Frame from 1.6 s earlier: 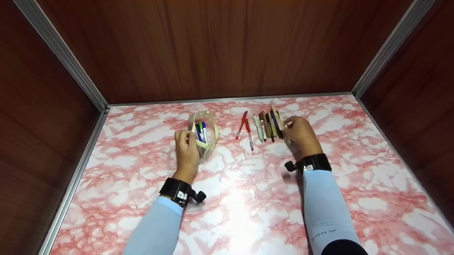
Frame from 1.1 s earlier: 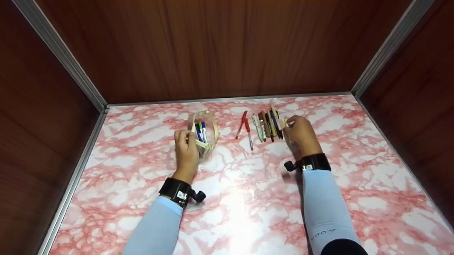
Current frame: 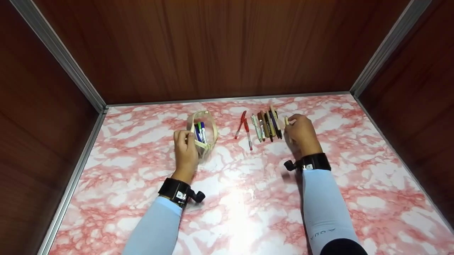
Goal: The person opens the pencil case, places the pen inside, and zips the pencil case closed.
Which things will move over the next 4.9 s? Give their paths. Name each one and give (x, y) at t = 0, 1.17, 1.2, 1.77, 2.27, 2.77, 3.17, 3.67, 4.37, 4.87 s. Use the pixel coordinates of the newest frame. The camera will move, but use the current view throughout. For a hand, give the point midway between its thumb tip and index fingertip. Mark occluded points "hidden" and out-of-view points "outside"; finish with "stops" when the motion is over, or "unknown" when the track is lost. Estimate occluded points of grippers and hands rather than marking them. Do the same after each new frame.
pale yellow pen: (288, 128) (253, 116) (251, 116) (211, 127) (203, 133) stops
right hand: (291, 121) (258, 110) (255, 111) (217, 123) (212, 129) (255, 114) (280, 113) (285, 119) stops

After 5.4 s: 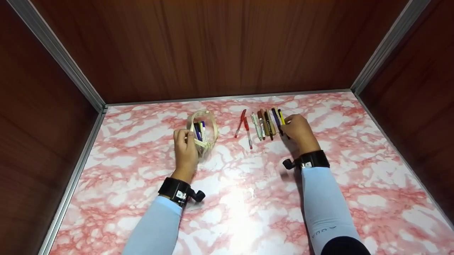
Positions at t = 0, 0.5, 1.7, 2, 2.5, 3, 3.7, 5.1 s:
yellow and black pen: (284, 124) (284, 124) (267, 112) (252, 113) (221, 121) (208, 127) (197, 132) (197, 132)
right hand: (285, 123) (287, 122) (270, 108) (257, 106) (226, 112) (211, 122) (236, 122) (284, 120)

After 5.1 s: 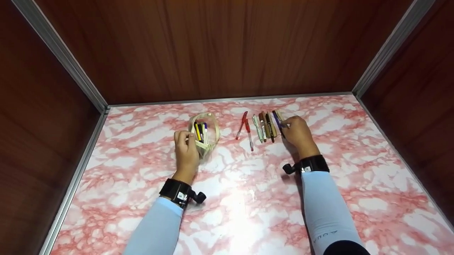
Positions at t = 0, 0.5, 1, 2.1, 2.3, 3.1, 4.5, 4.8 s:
cream pen: (283, 123) (285, 124) (287, 125) (289, 120) (288, 119) (264, 115) (206, 128) (201, 132)
right hand: (286, 123) (288, 125) (290, 123) (295, 113) (294, 110) (271, 105) (212, 123) (210, 129)

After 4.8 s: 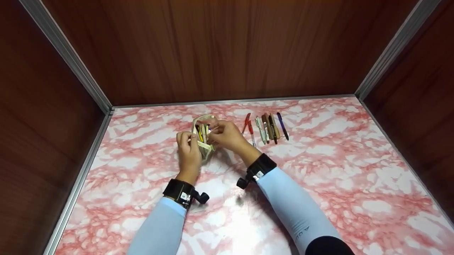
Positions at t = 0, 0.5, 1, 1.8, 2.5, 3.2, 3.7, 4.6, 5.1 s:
blue-capped dark pen: (283, 126) (283, 126) (283, 126) (283, 126) (283, 126) (289, 127) (290, 127) (274, 118) (251, 121)
right hand: (214, 131) (241, 124) (269, 114) (296, 113) (288, 121) (291, 123) (293, 123) (281, 108) (258, 111)

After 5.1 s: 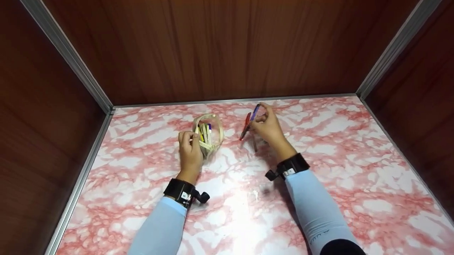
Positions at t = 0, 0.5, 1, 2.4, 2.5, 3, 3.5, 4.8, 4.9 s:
blue-capped dark pen: (251, 120) (224, 126) (213, 135) (216, 137) stops
right hand: (258, 111) (233, 116) (215, 133) (277, 120) (277, 122) (281, 125) (284, 126) (285, 120) (283, 118)

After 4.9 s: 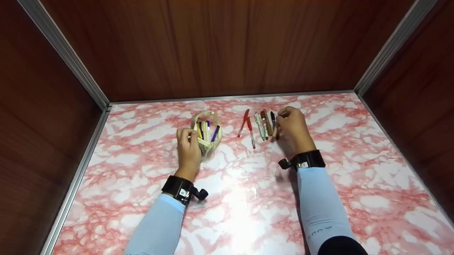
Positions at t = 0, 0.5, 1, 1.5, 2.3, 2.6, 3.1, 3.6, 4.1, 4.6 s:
tan pen: (278, 123) (264, 115) (230, 123) (209, 130) (204, 131) stops
right hand: (282, 115) (268, 108) (237, 116) (215, 124) (241, 116) (263, 111) (282, 112) (280, 117) (279, 119) (279, 123)

